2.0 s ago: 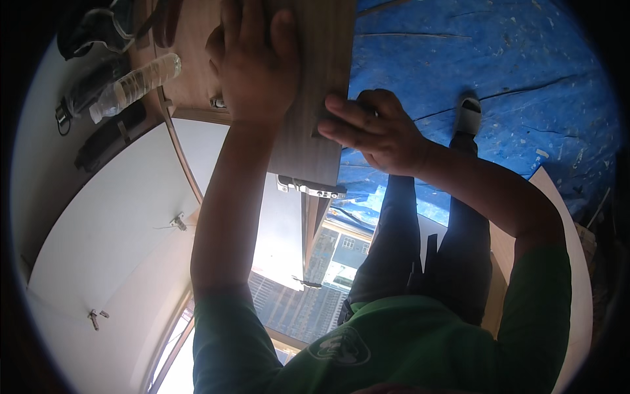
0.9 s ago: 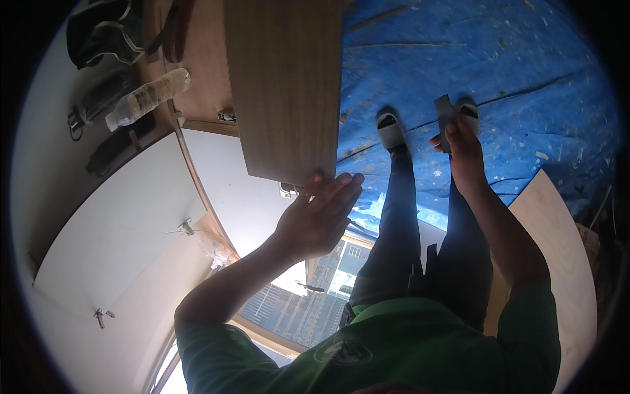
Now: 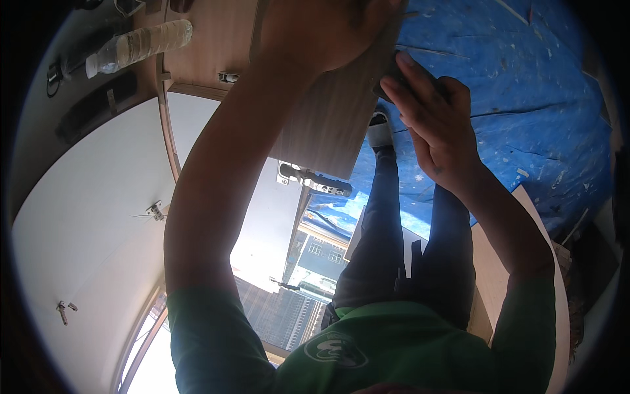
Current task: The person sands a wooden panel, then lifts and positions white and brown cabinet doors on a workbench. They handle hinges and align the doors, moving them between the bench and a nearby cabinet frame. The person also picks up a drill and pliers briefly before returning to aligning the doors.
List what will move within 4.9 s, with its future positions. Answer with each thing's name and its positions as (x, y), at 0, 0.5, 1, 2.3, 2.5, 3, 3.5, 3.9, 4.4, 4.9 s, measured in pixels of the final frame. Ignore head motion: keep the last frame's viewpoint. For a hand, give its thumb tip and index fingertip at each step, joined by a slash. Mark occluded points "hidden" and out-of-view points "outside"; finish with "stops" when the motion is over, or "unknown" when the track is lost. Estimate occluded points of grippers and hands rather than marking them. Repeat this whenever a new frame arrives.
brown wood-grain cabinet door: (335, 84) (335, 83) (334, 78) outside outside outside outside outside outside outside
dark sandpaper piece: (399, 79) (397, 108) (389, 130) (397, 73) hidden hidden hidden hidden (446, 11) outside
right hand: (412, 110)/(388, 85) (392, 138)/(360, 118) (384, 151)/(353, 144) (393, 99)/(366, 85) outside outside unknown

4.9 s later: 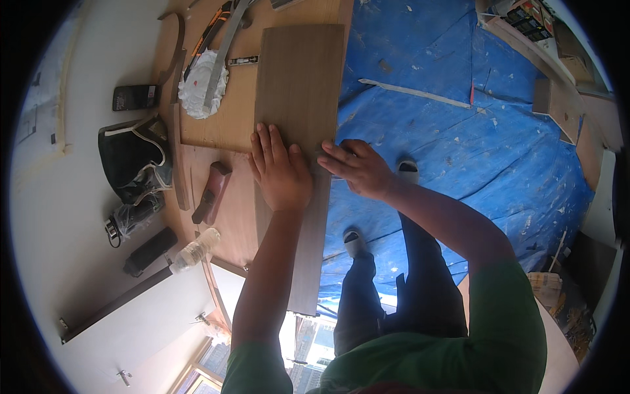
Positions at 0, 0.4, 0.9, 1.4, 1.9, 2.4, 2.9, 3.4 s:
brown wood-grain cabinet door: (297, 153) (295, 141) (294, 142) (294, 140) (296, 139) (300, 134) stops
dark sandpaper piece: (333, 155) (321, 93) (327, 98) (334, 77) (336, 37) (390, 50) (379, 49) (374, 41)
right hand: (346, 167)/(320, 159) (339, 115)/(325, 90) (350, 101)/(327, 75) (362, 93)/(330, 64) (361, 52)/(334, 23) (393, 63)/(388, 50) (389, 46)/(369, 44) (369, 50)/(368, 38)

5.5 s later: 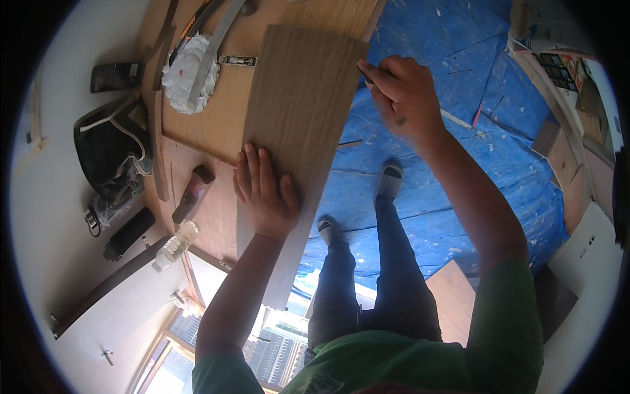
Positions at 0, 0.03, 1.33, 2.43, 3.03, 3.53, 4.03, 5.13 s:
brown wood-grain cabinet door: (289, 153) (289, 153) (285, 156) (285, 163) (281, 189) (286, 187) (286, 198) (271, 227)
dark sandpaper piece: (366, 75) (363, 83) (365, 87) (312, 213) (375, 251) (422, 278) (434, 228) (206, 136)
left hand: (285, 176)/(260, 149) (285, 176)/(260, 149) (280, 175)/(255, 148) (277, 179)/(255, 148) (324, 197)/(315, 159) (301, 287)/(291, 266) (269, 297)/(264, 290) (285, 266)/(260, 255)
right hand: (378, 70)/(364, 59) (377, 75)/(363, 62) (338, 110)/(342, 86) (313, 215)/(302, 197) (366, 274)/(365, 257) (419, 275)/(424, 255) (444, 198)/(445, 185) (512, 173)/(502, 167)

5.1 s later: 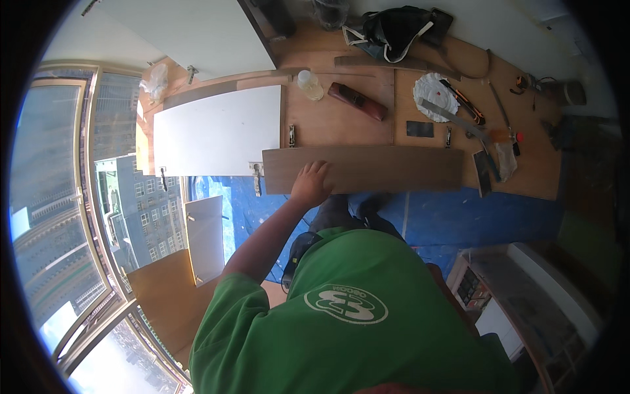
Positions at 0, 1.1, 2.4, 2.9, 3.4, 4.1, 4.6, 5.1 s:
brown wood-grain cabinet door: (362, 168) (381, 189) (473, 212) (344, 41) (432, 64) (378, 71) (425, 102) (293, 145)
left hand: (330, 183)/(327, 162) (335, 175)/(310, 161) (371, 186)/(385, 162) (335, 153)/(338, 138) (347, 161)/(352, 148) (349, 179)/(344, 159) (359, 180)/(356, 164) (341, 185)/(334, 170)
right hand: (417, 272)/(416, 266) (468, 240)/(452, 225) (571, 230)/(561, 189) (402, 198)/(402, 202) (583, 120)/(568, 50) (436, 204)/(430, 157) (458, 208)/(461, 206) (441, 253)/(438, 257)

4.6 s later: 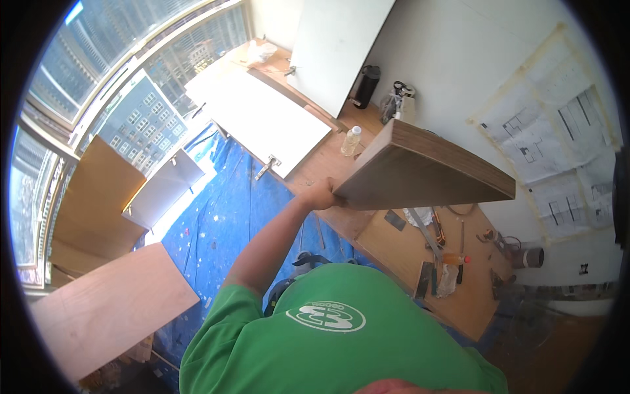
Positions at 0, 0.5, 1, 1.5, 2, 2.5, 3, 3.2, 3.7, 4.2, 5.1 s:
brown wood-grain cabinet door: (413, 177) (362, 166) (438, 169) (548, 180) (565, 203) (542, 217) (522, 145) (493, 98) (376, 19) (323, 23) (330, 28)
left hand: (344, 205)/(348, 195) (328, 204)/(330, 192) (360, 191)/(351, 174) (514, 221)/(496, 195) (541, 233)/(535, 205) (316, 280)/(304, 280) (289, 322)/(282, 323) (268, 321)/(263, 323) (206, 317)/(206, 318) (214, 312)/(213, 316) (188, 278)/(184, 279)
right hand: (391, 301)/(394, 303) (360, 329)/(355, 333) (422, 286)/(420, 285) (533, 242)/(528, 224) (556, 234)/(556, 224) (552, 235)/(548, 228) (539, 174)/(535, 166) (513, 123)/(509, 116) (371, 20)/(380, 25) (321, 30)/(330, 34) (328, 35)/(336, 38)

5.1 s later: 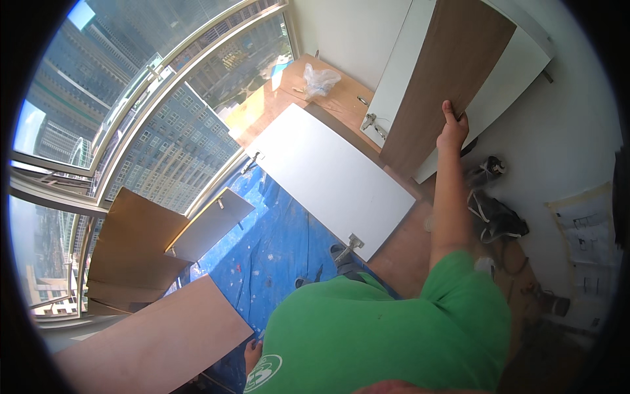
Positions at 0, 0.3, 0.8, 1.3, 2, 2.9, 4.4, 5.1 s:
brown wood-grain cabinet door: (445, 84) (444, 80) (446, 87) (444, 87) (454, 83) (426, 128) stops
white cabinet door with hinges: (330, 179) (330, 179) (330, 179) (330, 179) (330, 179) (330, 179) (323, 174) (319, 171)
right hand: (447, 100)/(450, 99) (444, 103)/(446, 103) (444, 105)/(444, 110) (446, 111)/(451, 115) (381, 145)/(380, 138) (354, 149)/(366, 149) (354, 249)/(351, 258) (355, 251)/(356, 258)

